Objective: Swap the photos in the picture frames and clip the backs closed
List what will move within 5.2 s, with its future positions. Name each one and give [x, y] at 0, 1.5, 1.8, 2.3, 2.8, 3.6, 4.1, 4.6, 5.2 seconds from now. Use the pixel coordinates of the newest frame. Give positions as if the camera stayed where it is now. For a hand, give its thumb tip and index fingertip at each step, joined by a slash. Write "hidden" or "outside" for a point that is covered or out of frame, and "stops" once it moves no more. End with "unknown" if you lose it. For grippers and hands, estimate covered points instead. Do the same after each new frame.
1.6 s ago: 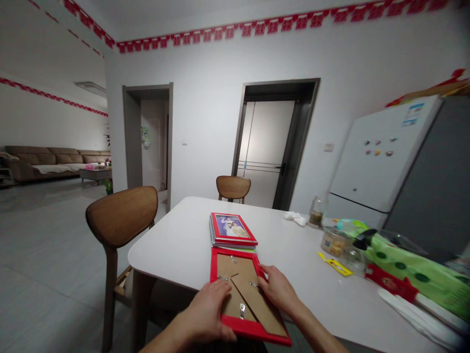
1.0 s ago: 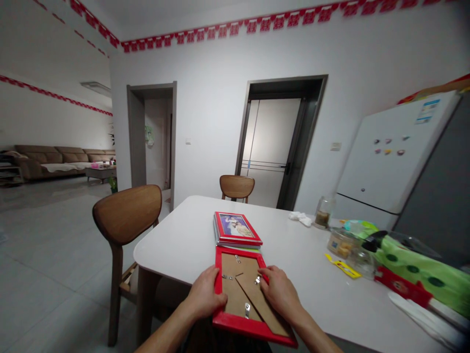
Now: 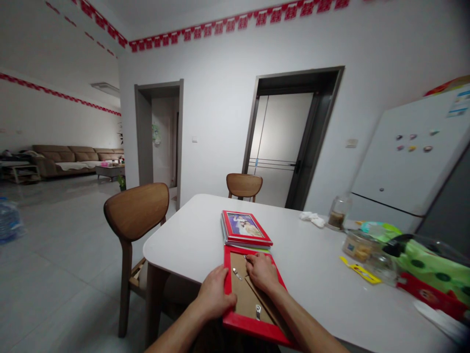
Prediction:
brown backing board: [252, 290] [253, 280] [227, 270] [201, 269] [200, 266] [197, 267] stops
white tissue: [444, 324] [444, 324] [444, 324] [444, 324] [444, 324] [366, 332] [406, 327] [441, 323] [465, 331]
left hand: [233, 296]/[231, 268] [237, 286]/[237, 275] [210, 259]/[210, 265] [187, 259]/[187, 258] [192, 261]/[187, 254] [207, 263]/[201, 250] [209, 264]/[204, 252] [241, 306]/[237, 278] [269, 327]/[252, 288]
right hand: [248, 261]/[246, 257] [263, 286]/[256, 271] [250, 272]/[247, 260] [284, 285]/[281, 271] [350, 285]/[350, 277] outside unknown

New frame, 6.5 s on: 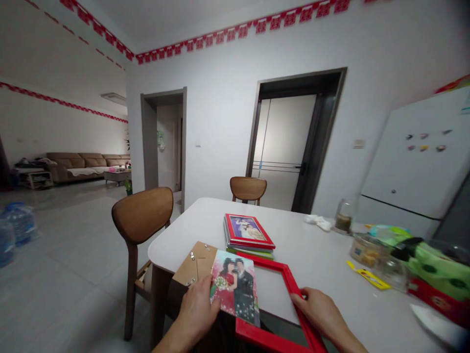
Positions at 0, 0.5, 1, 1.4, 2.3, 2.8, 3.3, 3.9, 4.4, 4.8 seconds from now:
red picture frame: [273, 302] [270, 295] [269, 296] [269, 296] [266, 293] [266, 293] [266, 293] [265, 293] [262, 292] [261, 292]
brown backing board: [198, 270] [198, 270] [198, 270] [198, 270] [198, 270] [201, 268] [255, 291] [266, 289] [262, 292] [260, 293]
photo of couple with red dress: [235, 285] [236, 285] [247, 259] [281, 293] [265, 292] [264, 291] [264, 291] hidden hidden hidden
left hand: [215, 297]/[216, 275] [231, 314]/[241, 288] [235, 263]/[240, 256] [251, 306]/[246, 276] [255, 348]/[261, 311] [190, 285]/[203, 269] [267, 306]/[272, 295] [263, 346]/[256, 301] [251, 343]/[253, 319] [248, 338]/[250, 310]
right hand: [293, 292]/[295, 296] [294, 290]/[295, 291] [260, 275]/[251, 275] [291, 280]/[280, 273] [280, 284]/[283, 282] [263, 287]/[261, 278] [271, 322]/[266, 284] [298, 333]/[283, 303] [292, 329]/[279, 306] [271, 349]/[257, 315]

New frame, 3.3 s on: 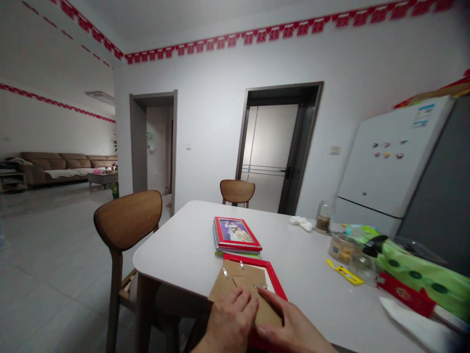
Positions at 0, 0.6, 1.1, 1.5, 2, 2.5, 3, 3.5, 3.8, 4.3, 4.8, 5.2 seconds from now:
red picture frame: [253, 296] [252, 297] [249, 296] [248, 297] [249, 295] [250, 299] [249, 297] [247, 297] [247, 301] [249, 308] [250, 307] [252, 305]
brown backing board: [243, 295] [254, 293] [250, 296] [248, 297] [249, 295] [250, 299] [248, 296] [247, 294] [245, 299] [248, 308] [248, 308] [252, 304]
left hand: [254, 311]/[259, 299] [250, 352]/[244, 306] [238, 350]/[241, 325] [236, 345]/[237, 316] [236, 345]/[238, 318] [237, 346]/[237, 319] [236, 345]/[236, 319] [236, 347]/[238, 314] outside/[236, 320] outside/[239, 329] outside/[238, 329] outside/[259, 320]
right hand: [257, 327]/[253, 287] [283, 335]/[269, 306] [277, 331]/[266, 309] outside/[244, 320] outside/[246, 329] [264, 292]/[261, 294] [253, 291]/[248, 285] [234, 290]/[229, 293] [236, 280]/[231, 275] [244, 268]/[245, 273] [245, 268]/[245, 269] [283, 274]/[277, 275]

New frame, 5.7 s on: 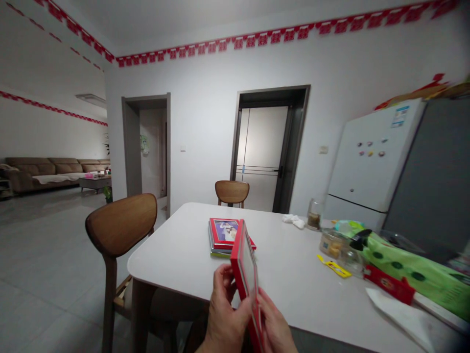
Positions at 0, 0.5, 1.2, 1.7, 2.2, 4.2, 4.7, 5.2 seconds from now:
red picture frame: [248, 284] [254, 298] [253, 298] [318, 299] [303, 286] stops
photo of couple with red dress: hidden [254, 296] [253, 297] [318, 298] [303, 284] stops
red picture frame: [228, 232] [228, 232] [228, 232] [228, 232] [228, 232] [230, 235] [239, 273] [236, 297]
left hand: [250, 297]/[236, 267] [239, 334]/[228, 297] [244, 342]/[235, 304] [295, 344]/[301, 317] [223, 272]/[218, 256] [217, 260]/[216, 249] [230, 258]/[225, 246] [217, 294]/[216, 269]
right hand: [257, 290]/[250, 280] [276, 294]/[274, 285] [280, 308]/[276, 297] [358, 311]/[351, 306] [328, 285]/[325, 281] unknown

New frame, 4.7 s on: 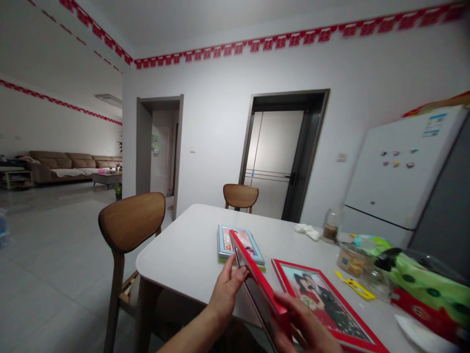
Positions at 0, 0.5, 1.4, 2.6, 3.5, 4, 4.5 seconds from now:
red picture frame: [257, 284] [251, 309] stops
left hand: [246, 267]/[238, 253] [229, 303]/[227, 276] [220, 304]/[222, 285] [221, 303]/[223, 285] stops

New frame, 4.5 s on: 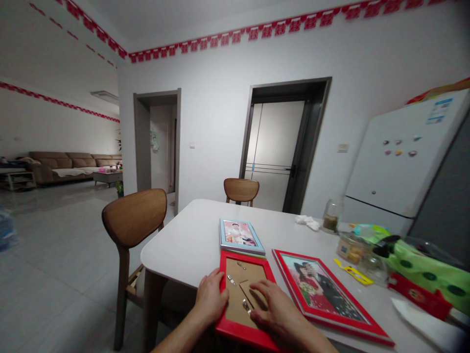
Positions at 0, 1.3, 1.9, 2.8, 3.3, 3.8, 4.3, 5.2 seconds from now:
red picture frame: [250, 297] [248, 296] [253, 296] [257, 289] [254, 295] [260, 300] stops
brown backing board: [248, 294] [201, 279] [203, 276] [188, 271] stops
purple wedding photo: hidden [252, 296] [252, 296] [215, 266] [214, 281] [214, 281] [214, 277] [248, 264]
left hand: [225, 289]/[227, 273] [181, 266]/[181, 258] [207, 280]/[205, 264] [203, 268]/[205, 250] [195, 294]/[196, 271] [203, 311]/[205, 278] [216, 302]/[225, 283] [234, 268]/[231, 258]
right hand: [255, 313]/[248, 288] [276, 303]/[276, 287] [282, 300]/[277, 287] [285, 288]/[280, 282] [281, 299]/[278, 297] [283, 297]/[280, 296] [283, 296]/[278, 292] [265, 270]/[260, 265]

